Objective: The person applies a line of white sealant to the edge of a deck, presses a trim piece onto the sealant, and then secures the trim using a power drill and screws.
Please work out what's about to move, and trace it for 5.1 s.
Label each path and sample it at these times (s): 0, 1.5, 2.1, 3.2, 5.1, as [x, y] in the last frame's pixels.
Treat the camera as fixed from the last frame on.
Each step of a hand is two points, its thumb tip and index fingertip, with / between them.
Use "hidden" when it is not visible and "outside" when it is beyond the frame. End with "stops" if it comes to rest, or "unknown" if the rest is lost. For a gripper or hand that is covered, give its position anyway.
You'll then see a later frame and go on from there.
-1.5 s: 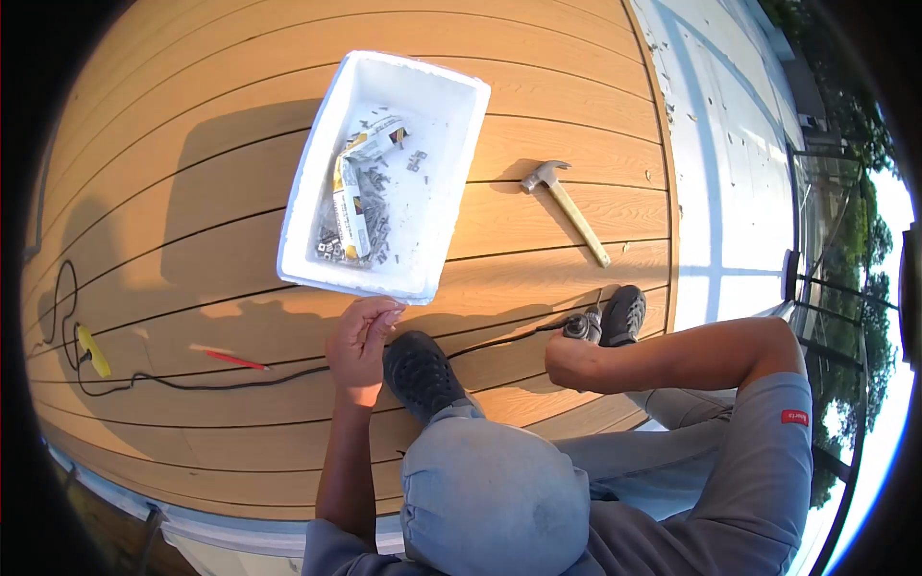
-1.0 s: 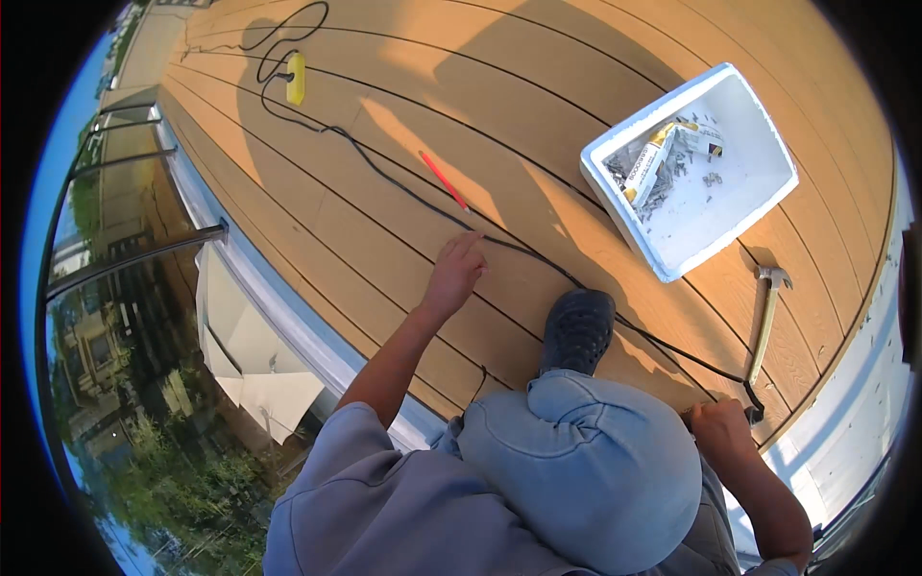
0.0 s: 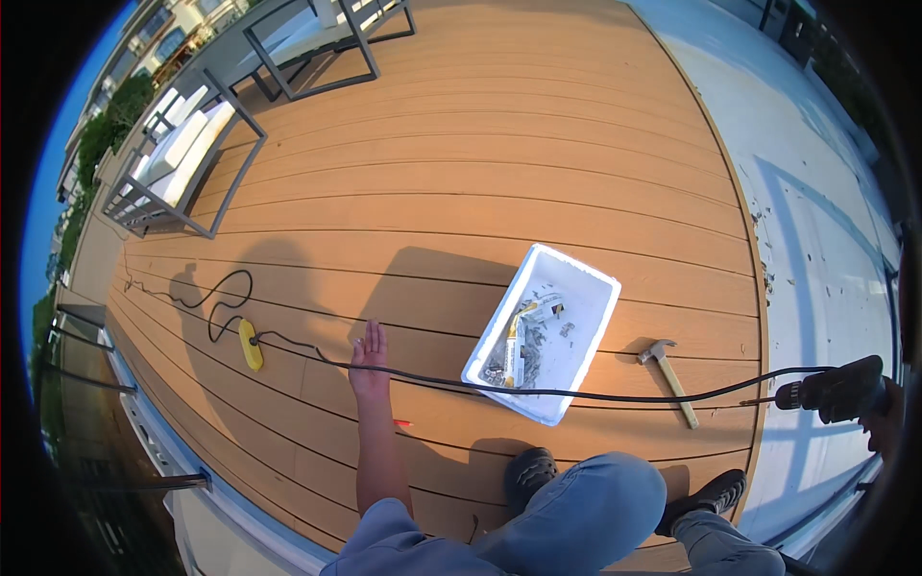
black corded power drill: [844, 392] [839, 423] [790, 492] [776, 501] [756, 528]
black power cord: [432, 380] [707, 343] [725, 434] stops
yellow power strip: [251, 344] [647, 245] [618, 273] stops
left hand: [352, 342]/[359, 336] [719, 185]/[724, 192] [741, 387]/[742, 382] [743, 437]/[746, 438] [752, 447]/[748, 455]
right hand: [865, 420]/[873, 388] [840, 450]/[833, 443] [797, 510]/[786, 505] [789, 509]/[776, 510] [766, 545]/[760, 532]

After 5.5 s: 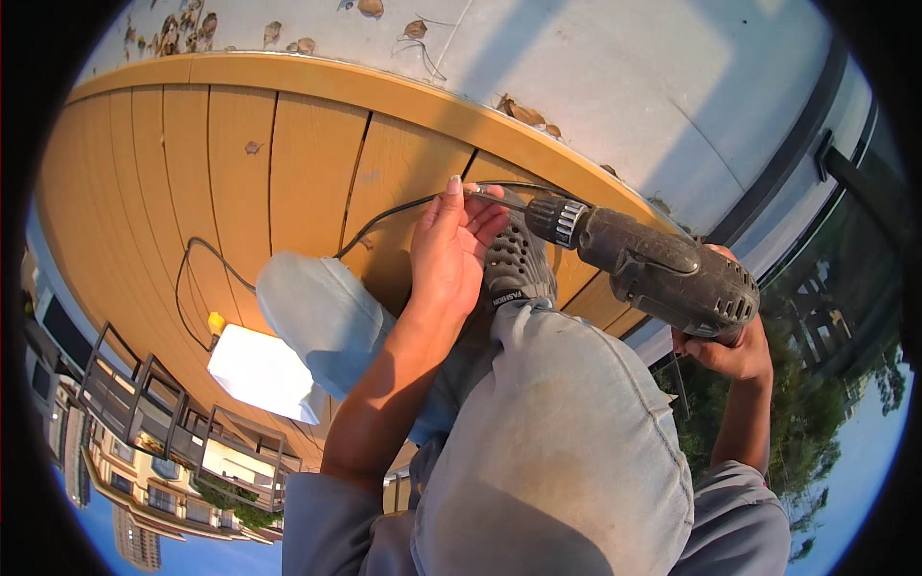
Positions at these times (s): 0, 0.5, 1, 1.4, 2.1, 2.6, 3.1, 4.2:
black corded power drill: [660, 271] [676, 271] [643, 324] [614, 317] [599, 319] [630, 341] [700, 339] [712, 369]
small metal screw: [468, 190] [523, 160] [550, 179] [542, 169] [533, 171] [576, 180] [698, 186] [701, 272]
left hand: [450, 181]/[471, 189] [514, 153]/[531, 161] [542, 175]/[561, 183] [540, 170]/[557, 179] [529, 169]/[544, 177] [575, 171]/[582, 191] [569, 180]/[578, 154] [617, 211]/[640, 195]
right hand: [696, 353]/[693, 251] [705, 357]/[719, 265] [657, 400]/[683, 323] [635, 403]/[656, 324] [621, 408]/[640, 325] [625, 420]/[666, 350] [685, 404]/[733, 362] [696, 413]/[730, 372]

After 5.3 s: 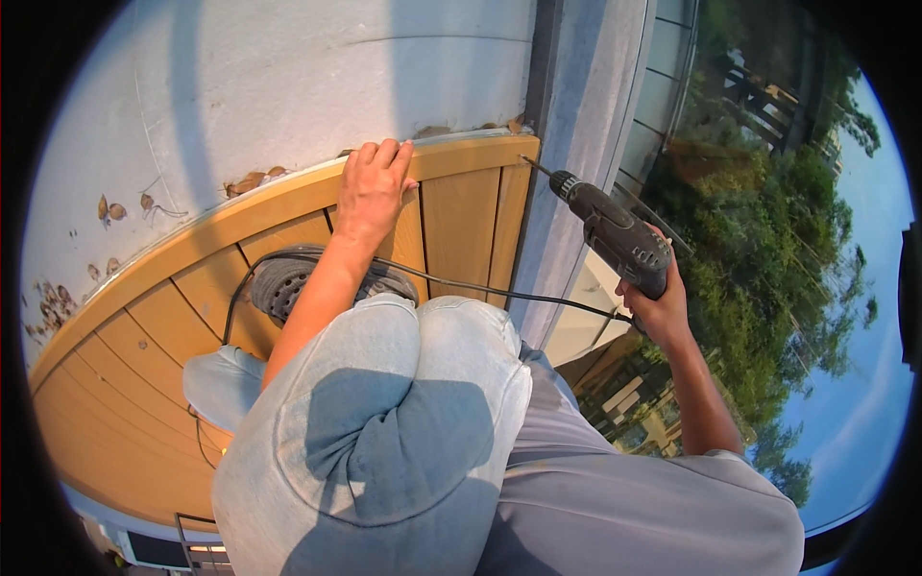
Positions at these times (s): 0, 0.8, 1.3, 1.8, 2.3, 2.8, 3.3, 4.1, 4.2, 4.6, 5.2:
black corded power drill: [619, 238] [615, 236] [614, 233] [616, 227] [620, 230] [628, 232] [624, 229] [629, 224] [628, 223] [628, 226] [600, 236]
left hand: [411, 181]/[410, 142] [411, 182]/[410, 143] [410, 179]/[409, 142] [408, 177]/[411, 140] [410, 177]/[412, 139] [411, 176]/[411, 139] [411, 175]/[410, 139] [412, 175]/[411, 138] [412, 176]/[410, 138] [411, 176]/[411, 139] [325, 151]/[357, 126]
right hand: [632, 292]/[640, 227] [627, 288]/[634, 224] [620, 284]/[632, 225] [626, 275]/[637, 216] [629, 281]/[641, 218] [636, 287]/[653, 227] [633, 282]/[648, 222] [635, 277]/[642, 234] [634, 278]/[640, 233] [638, 281]/[648, 233] [623, 330]/[602, 260]

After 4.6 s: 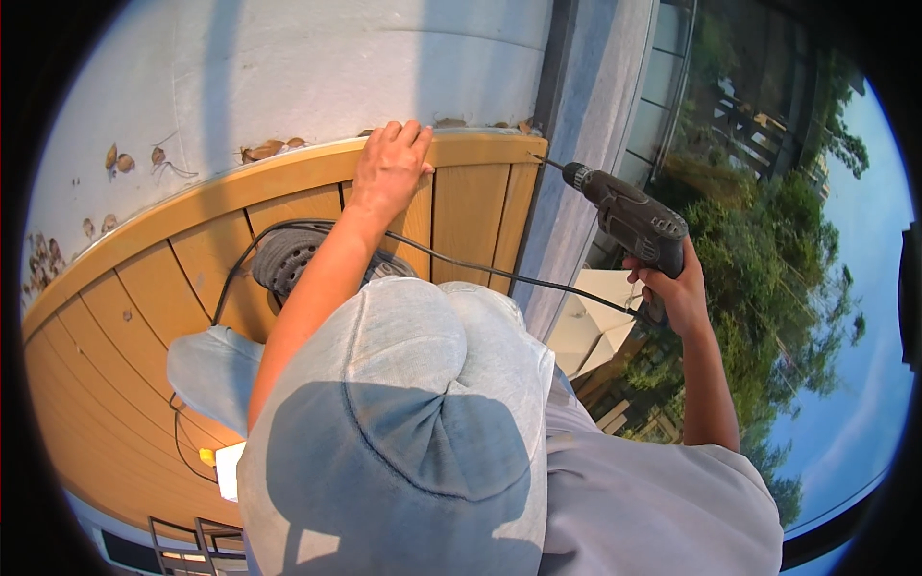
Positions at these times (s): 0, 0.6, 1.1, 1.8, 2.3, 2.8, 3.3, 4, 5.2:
black corded power drill: [635, 220] [619, 212] [490, 110] [104, 381] [160, 447] [160, 449] [161, 451] [162, 447] [169, 453]
crumpled white and yellow sealant tube: hidden hidden hidden [304, 494] [304, 494] [304, 494] [299, 472] [263, 478] [263, 478]
left hand: [426, 167]/[430, 130] [359, 115]/[392, 99] [148, 331]/[173, 319] [300, 479]/[303, 477] [270, 451]/[266, 449] [277, 437]/[272, 440] [273, 450]/[281, 452] [286, 452]/[284, 446] [279, 471]/[276, 467]
right hand: [645, 272]/[653, 228] [644, 301]/[619, 238] [576, 203]/[546, 142] [134, 412]/[80, 365] [201, 499]/[135, 448] [203, 500]/[140, 452] [203, 502]/[140, 456] [199, 495]/[142, 450] [206, 503]/[151, 452]

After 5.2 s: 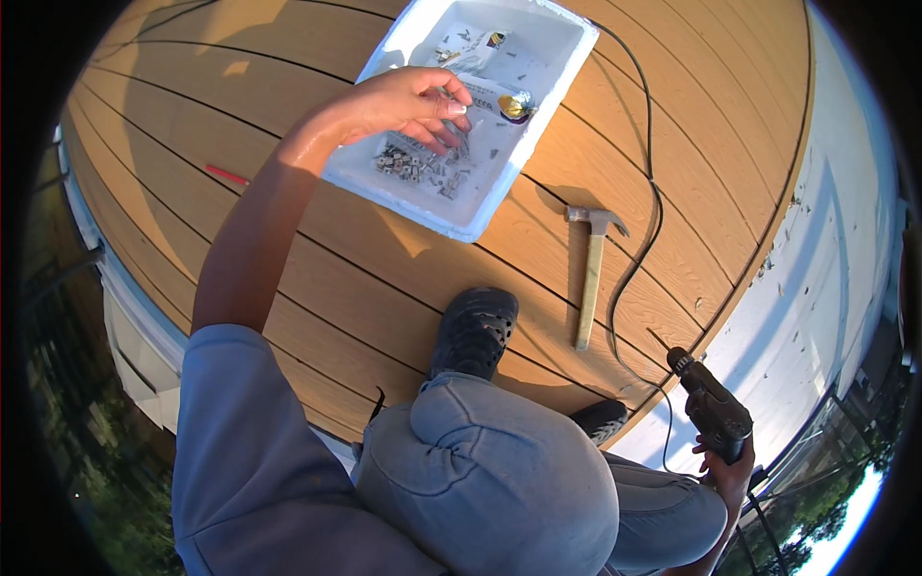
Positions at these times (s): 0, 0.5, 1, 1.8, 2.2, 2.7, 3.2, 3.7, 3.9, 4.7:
black corded power drill: [716, 409] [710, 405] [689, 363] [666, 413] [633, 465] [622, 492] [601, 506] [591, 493] [588, 491] [592, 476]
left hand: [446, 119]/[448, 111] [403, 129]/[400, 133] [408, 132]/[414, 129] [382, 113]/[376, 105] [410, 99]/[393, 99] [420, 76]/[408, 88] [385, 80]/[379, 79] [435, 91]/[427, 86] [438, 89]/[428, 84] [384, 77]/[373, 76]
right hand: [711, 457]/[726, 409] [706, 451]/[722, 410] [687, 404]/[691, 370] [657, 453]/[672, 419] [621, 504]/[639, 472] [601, 527]/[632, 498] [581, 538]/[600, 514] [569, 523]/[600, 485] [566, 518]/[597, 483] [573, 513]/[603, 478]

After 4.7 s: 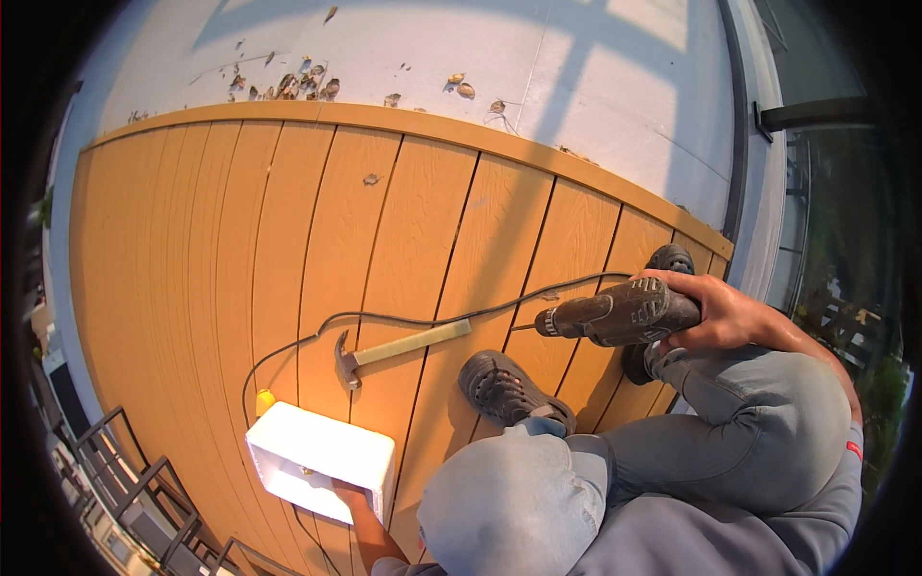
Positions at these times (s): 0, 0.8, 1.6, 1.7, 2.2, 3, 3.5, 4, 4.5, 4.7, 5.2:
black corded power drill: [622, 314] [633, 300] [708, 259] [723, 271] [770, 354] [777, 350] [771, 354] [772, 339] [774, 334] [775, 332] [793, 304]
small metal screw: hidden hidden hidden hidden [702, 240] [724, 249] [722, 255] [720, 260] [719, 260] [720, 260] [737, 242]
left hand: [342, 459]/[346, 459] [339, 459]/[339, 451] [265, 391]/[264, 389] [308, 295]/[309, 295] [700, 237]/[697, 243] [723, 242]/[727, 254] [722, 250]/[728, 260] [718, 256]/[725, 263] [718, 259]/[726, 267] [719, 257]/[727, 266] [715, 242]/[716, 235]
right hand: [681, 344]/[636, 280] [677, 339]/[643, 281] [737, 326]/[734, 248] [739, 329]/[743, 260] [765, 389]/[774, 364] [773, 382]/[779, 362] [766, 389]/[783, 357] [772, 378]/[787, 337] [776, 372]/[788, 331] [778, 371]/[790, 328] [801, 338]/[804, 302]

